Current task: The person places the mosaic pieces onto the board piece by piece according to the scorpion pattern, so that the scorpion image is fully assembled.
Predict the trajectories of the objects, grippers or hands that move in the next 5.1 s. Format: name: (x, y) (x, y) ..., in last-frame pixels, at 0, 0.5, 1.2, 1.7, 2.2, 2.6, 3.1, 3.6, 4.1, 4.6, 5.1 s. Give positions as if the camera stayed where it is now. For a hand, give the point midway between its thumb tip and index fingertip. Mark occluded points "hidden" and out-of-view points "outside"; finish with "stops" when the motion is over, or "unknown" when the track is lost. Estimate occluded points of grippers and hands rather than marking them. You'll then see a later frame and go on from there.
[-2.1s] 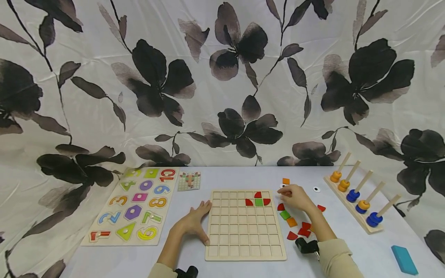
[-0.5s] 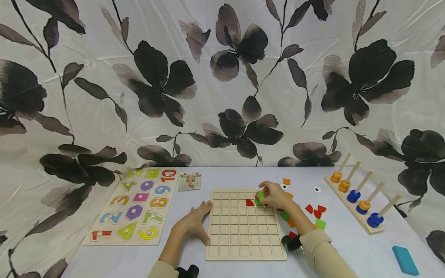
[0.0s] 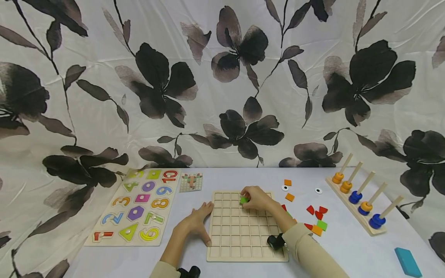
green square tile: (243, 200) (243, 199) (275, 185) stops
orange square tile: (287, 182) (287, 182) hidden hidden (287, 182) (287, 181) (257, 186) (241, 199) (240, 204) stops
right hand: (236, 199) (237, 198) (267, 184) (267, 182) (278, 182) (278, 180) (249, 185) (234, 199) stops

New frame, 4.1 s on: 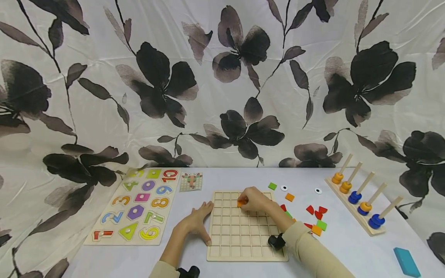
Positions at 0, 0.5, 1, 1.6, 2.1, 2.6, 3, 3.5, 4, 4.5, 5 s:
red quarter-circle tile: (284, 207) (284, 207) (284, 207) (284, 207) (284, 207) (284, 207) (284, 207) (282, 208) (281, 210) (282, 211) (252, 195)
right hand: (233, 203) (235, 203) (232, 201) (233, 203) (241, 196) (281, 188) (286, 199) (272, 208) (273, 210) (274, 210) (247, 193)

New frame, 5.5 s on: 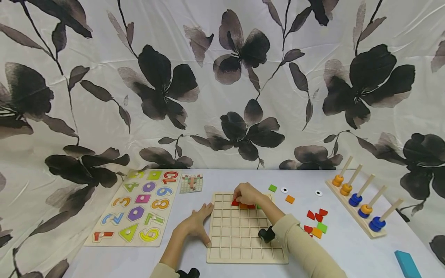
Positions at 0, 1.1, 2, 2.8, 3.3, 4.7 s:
right hand: (229, 199) (255, 192) (294, 206) (279, 197) (284, 203) (282, 216)

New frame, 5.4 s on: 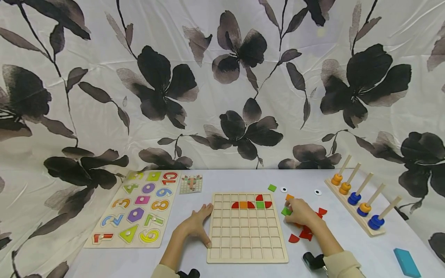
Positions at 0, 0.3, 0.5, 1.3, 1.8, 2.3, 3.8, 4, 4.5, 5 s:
green square tile: (286, 212) (277, 204) (260, 200) (224, 203) stops
red quarter-circle tile: (323, 211) (323, 211) (323, 211) (323, 211) (323, 211) (323, 211) (321, 211) (322, 212) (299, 196) (244, 192)
right hand: (278, 211) (269, 204) (254, 199) (218, 204) (220, 205) (223, 205) (312, 211) (313, 212) (288, 195) (238, 189)

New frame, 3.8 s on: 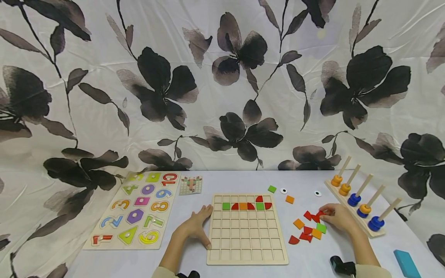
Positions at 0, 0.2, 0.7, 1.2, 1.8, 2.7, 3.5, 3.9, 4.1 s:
red quarter-circle tile: (321, 212) (322, 213) (300, 197) (244, 193) (217, 204) stops
right hand: (312, 213) (313, 213) (288, 196) (238, 191) (211, 200) (210, 205) stops

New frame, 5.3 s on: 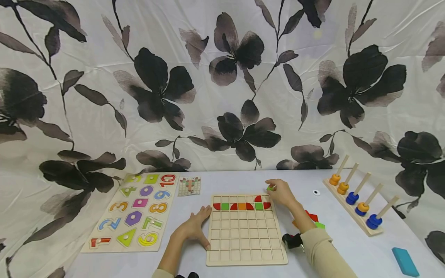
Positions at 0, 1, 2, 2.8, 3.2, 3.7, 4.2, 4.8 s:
red quarter-circle tile: (307, 213) (307, 213) (307, 213) (304, 212) (280, 196) (237, 191) (226, 196) (225, 199)
right hand: (260, 186) (279, 199) (294, 207) (293, 214) (271, 198) (231, 189) (218, 191) (217, 198)

